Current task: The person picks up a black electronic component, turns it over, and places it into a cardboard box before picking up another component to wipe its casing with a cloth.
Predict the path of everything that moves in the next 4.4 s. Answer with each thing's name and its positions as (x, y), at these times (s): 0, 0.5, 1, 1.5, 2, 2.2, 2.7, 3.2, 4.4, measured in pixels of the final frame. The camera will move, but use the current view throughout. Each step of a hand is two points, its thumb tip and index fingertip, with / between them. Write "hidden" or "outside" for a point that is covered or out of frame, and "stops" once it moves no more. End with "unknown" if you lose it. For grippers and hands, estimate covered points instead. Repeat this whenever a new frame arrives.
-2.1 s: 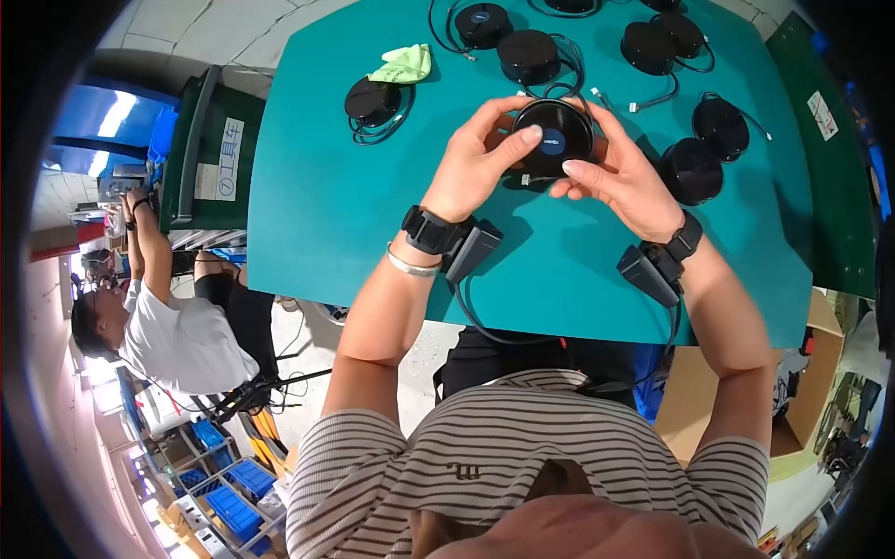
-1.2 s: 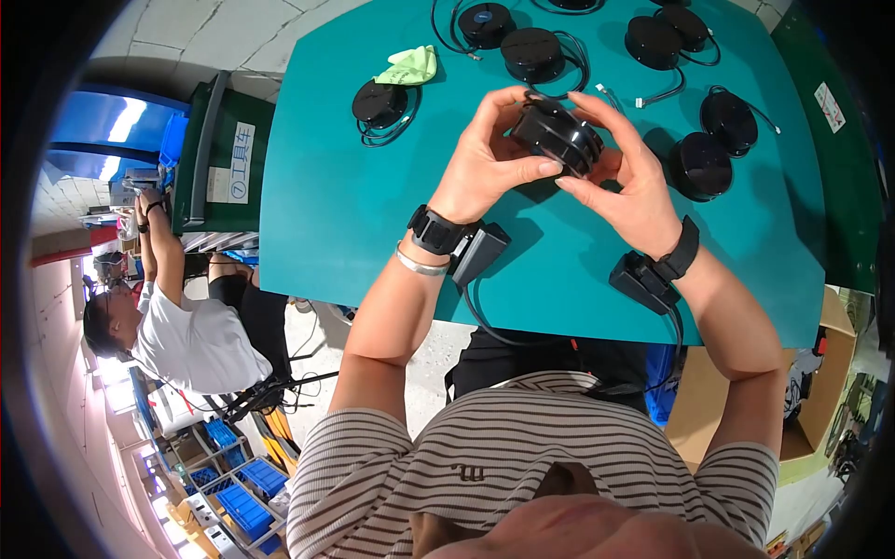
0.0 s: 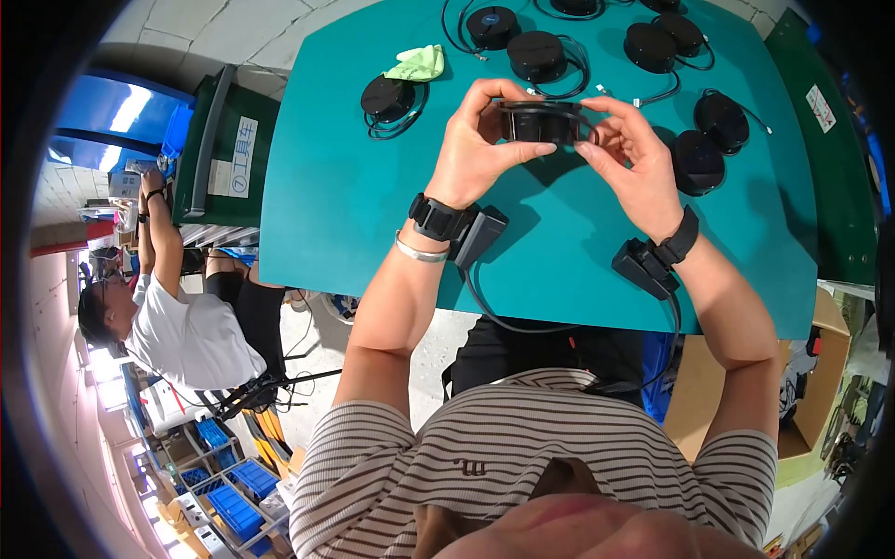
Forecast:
round black component with blue logo and cable: (540, 123) (558, 139) (550, 140) (547, 124) (545, 118) (549, 109) (550, 117) (528, 99) (550, 111)
left hand: (550, 154)/(523, 97) (555, 171)/(540, 107) (554, 168)/(546, 104) (553, 152)/(526, 87) (550, 152)/(530, 89) (546, 146)/(526, 84) (532, 114)/(528, 91) (501, 94)/(510, 95) (534, 114)/(526, 99)
right hand: (580, 154)/(583, 108) (614, 122)/(600, 116) (605, 120)/(580, 122) (592, 139)/(575, 128) (579, 148)/(577, 113) (586, 134)/(581, 107) (607, 118)/(583, 109) (600, 131)/(580, 104) (572, 159)/(574, 163)

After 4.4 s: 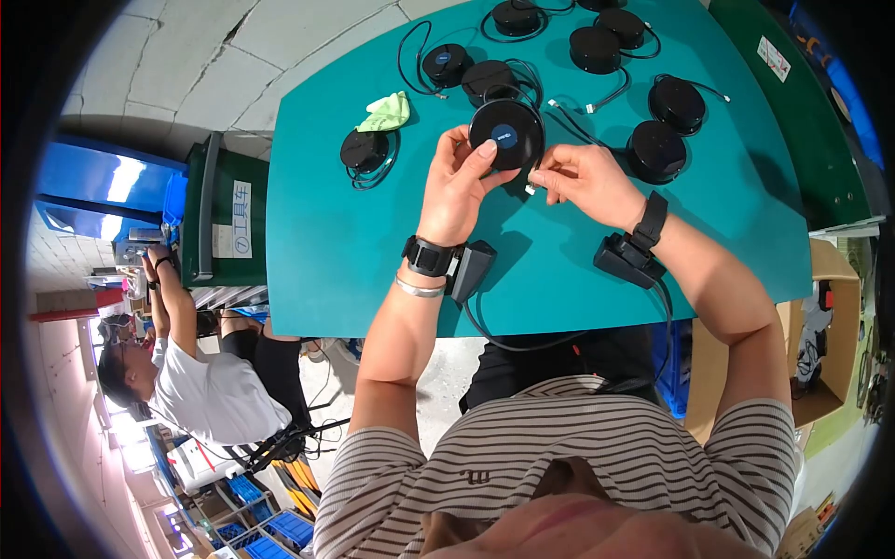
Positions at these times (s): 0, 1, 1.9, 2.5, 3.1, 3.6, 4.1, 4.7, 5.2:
round black component with blue logo and cable: (505, 136) (582, 144) (844, 364) (796, 297) (814, 348) (809, 329) (806, 315) (794, 295) (798, 295)
left hand: (489, 143)/(482, 130) (597, 198)/(582, 129) (803, 280)/(802, 272) (800, 270)/(798, 267) (799, 268)/(798, 265) unknown
right hand: (534, 176)/(539, 180) (651, 234)/(654, 247) (842, 366)/(838, 361) (796, 294)/(790, 297) (819, 351)/(807, 350) unknown

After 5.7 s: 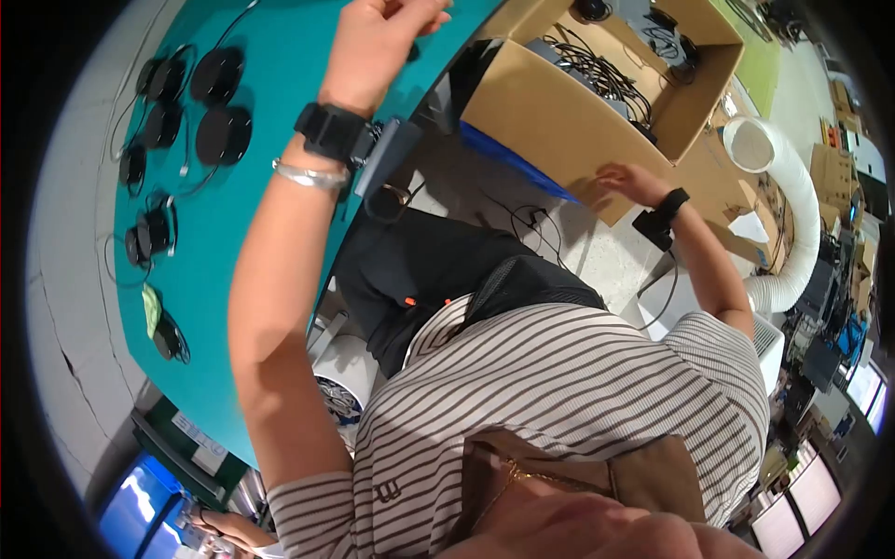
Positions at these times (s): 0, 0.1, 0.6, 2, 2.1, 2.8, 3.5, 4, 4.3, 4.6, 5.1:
round black component with white sticker and cable: (224, 136) (224, 136) (224, 136) (224, 136) (224, 136) (108, 284) (166, 279) (173, 279) (173, 283) (171, 288) (165, 287)
left hand: outside/(443, 2) (407, 36)/(411, 37) (144, 354)/(141, 341) (158, 233)/(148, 206) (180, 197)/(166, 162) (117, 295)/(92, 281) (184, 300)/(127, 299) (192, 302)/(141, 287) (185, 320)/(141, 284) (194, 307)/(135, 302) (173, 315)/(140, 297)
right hand: (602, 178)/(597, 171) (599, 176)/(600, 165) (387, 209)/(370, 190) (227, 335)/(238, 332) (227, 330)/(237, 330) (193, 309)/(197, 314) (147, 258)/(164, 288) (158, 263)/(175, 286) (154, 262)/(172, 290) (151, 272)/(169, 293) (166, 311)/(148, 284)

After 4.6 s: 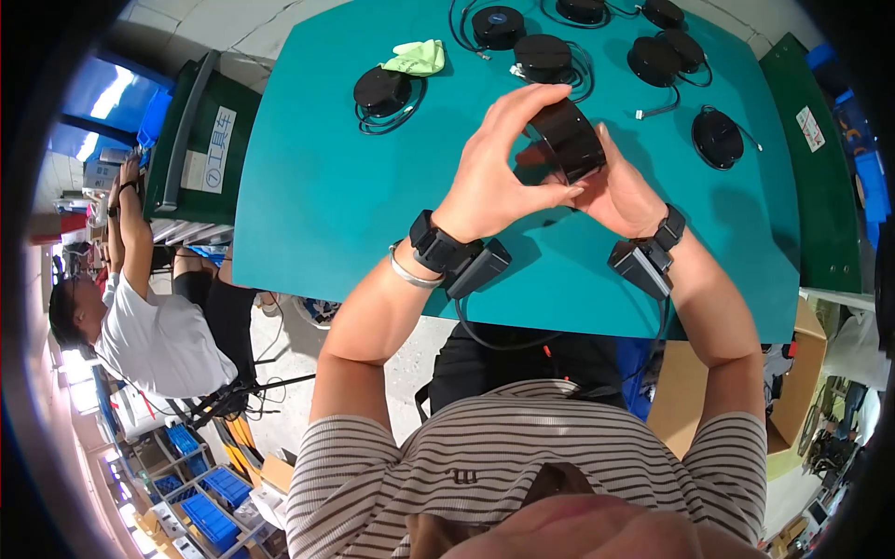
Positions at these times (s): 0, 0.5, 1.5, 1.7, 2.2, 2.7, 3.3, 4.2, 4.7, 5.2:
round black component with white sticker and cable: (565, 141) (574, 136) (566, 128) (571, 144) (575, 185) (571, 201) (573, 200) (579, 198) (567, 200) (569, 202)
left hand: (574, 197)/(569, 94) (577, 174)/(534, 80) (568, 164)/(547, 93) (540, 125)/(544, 99) (531, 126)/(548, 120) (479, 93)/(501, 83) (467, 89)/(483, 82) (465, 85)/(472, 88) (455, 83)/(466, 66) (458, 86)/(472, 73)
right hand: (601, 120)/(539, 126) (590, 170)/(559, 97) (594, 132)/(566, 85) (608, 113)/(555, 95) (593, 122)/(531, 166) (576, 129)/(527, 200) (576, 131)/(531, 203) (579, 123)/(535, 205) (571, 132)/(530, 205) (573, 130)/(533, 203)

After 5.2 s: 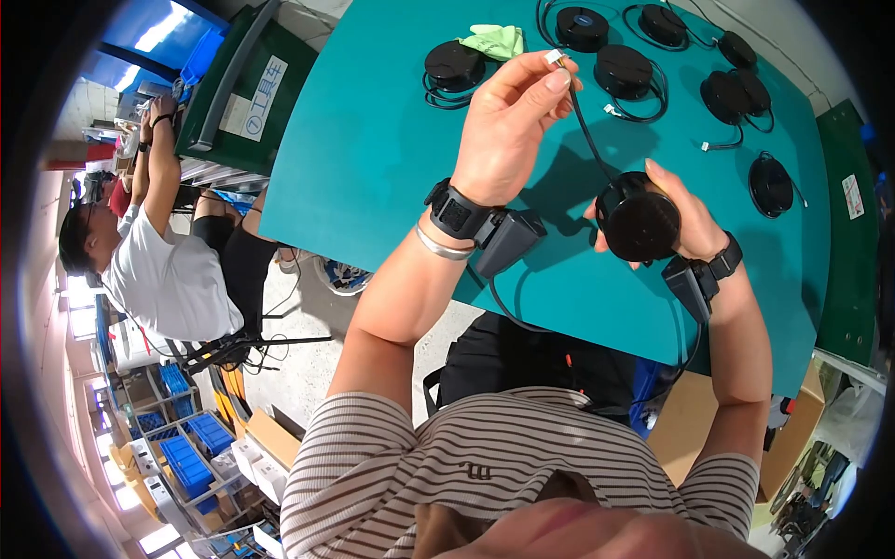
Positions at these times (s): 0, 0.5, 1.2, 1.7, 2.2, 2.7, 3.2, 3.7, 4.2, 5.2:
round black component with white sticker and cable: (638, 218) (637, 218) (632, 217) (631, 213) (633, 208) (635, 210) (640, 195) (647, 162) (641, 162) (589, 121)
left hand: (557, 78)/(571, 68) (555, 78)/(568, 69) (556, 76)/(569, 66) (588, 130)/(605, 113) (579, 136)/(613, 131) (560, 83)/(592, 92) (565, 74)/(583, 62) (650, 217)/(640, 120) (648, 220)/(640, 113) (534, 71)/(635, 113)
right hand: (653, 148)/(597, 211) (654, 148)/(597, 211) (647, 157)/(596, 202) (649, 155)/(591, 196) (655, 147)/(593, 188) (655, 147)/(593, 191) (661, 141)/(597, 176) (682, 138)/(639, 133) (678, 142)/(633, 126) (658, 173)/(633, 125)

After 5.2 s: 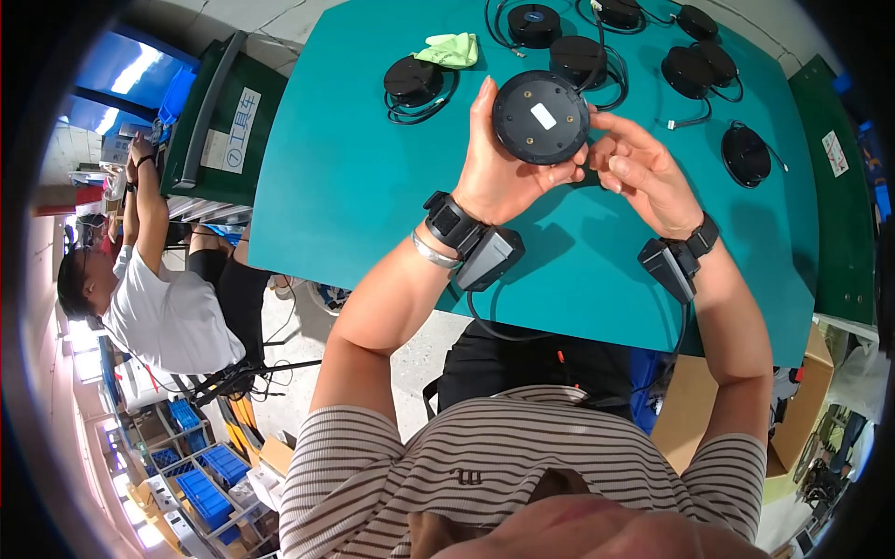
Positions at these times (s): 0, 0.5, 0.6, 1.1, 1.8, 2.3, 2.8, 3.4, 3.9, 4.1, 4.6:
round black component with white sticker and cable: (540, 117) (559, 128) (572, 128) (583, 129) (591, 132) (591, 136) (595, 137) (603, 135) (594, 135) (586, 141) (597, 164)
left hand: (478, 77)/(586, 102) (512, 92)/(577, 108) (524, 94)/(582, 110) (567, 115)/(573, 100) (591, 150)/(575, 116) (583, 133)/(588, 121) (584, 141)/(579, 117) (551, 102)/(586, 126) (590, 148)/(569, 90) (594, 157)/(575, 102) (530, 99)/(538, 86)
right hand: (616, 159)/(587, 114) (609, 146)/(589, 116) (607, 141)/(586, 118) (606, 139)/(598, 111) (604, 150)/(604, 106) (605, 151)/(604, 105) (608, 145)/(606, 109) (635, 126)/(603, 121) (629, 137)/(598, 100) (640, 132)/(593, 106) (636, 127)/(575, 134)

